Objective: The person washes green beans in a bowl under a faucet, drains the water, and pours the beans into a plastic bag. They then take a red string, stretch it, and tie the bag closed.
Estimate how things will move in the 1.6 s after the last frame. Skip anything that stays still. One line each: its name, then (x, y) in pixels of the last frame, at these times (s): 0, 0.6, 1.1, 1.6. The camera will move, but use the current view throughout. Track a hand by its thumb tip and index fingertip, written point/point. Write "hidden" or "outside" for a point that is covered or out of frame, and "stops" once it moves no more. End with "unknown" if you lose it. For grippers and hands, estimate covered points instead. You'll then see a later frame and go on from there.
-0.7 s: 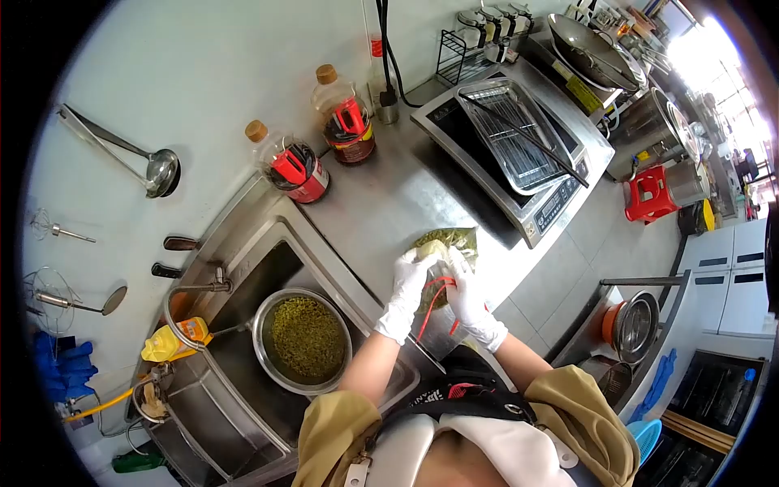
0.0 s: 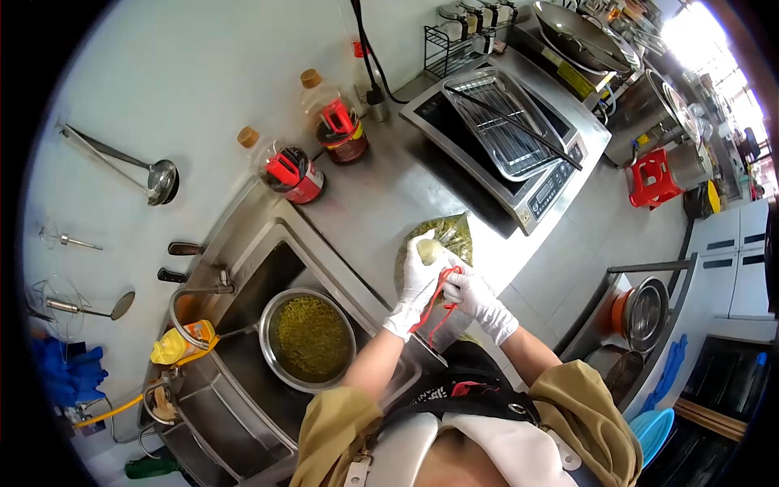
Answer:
red string: (437, 298) (468, 232) (407, 236) (400, 260)
left hand: (446, 258)/(433, 238) (445, 260)/(434, 245) stops
right hand: (445, 275)/(438, 252) (494, 207)/(498, 208) (426, 244)/(411, 234) (446, 254)/(436, 252)

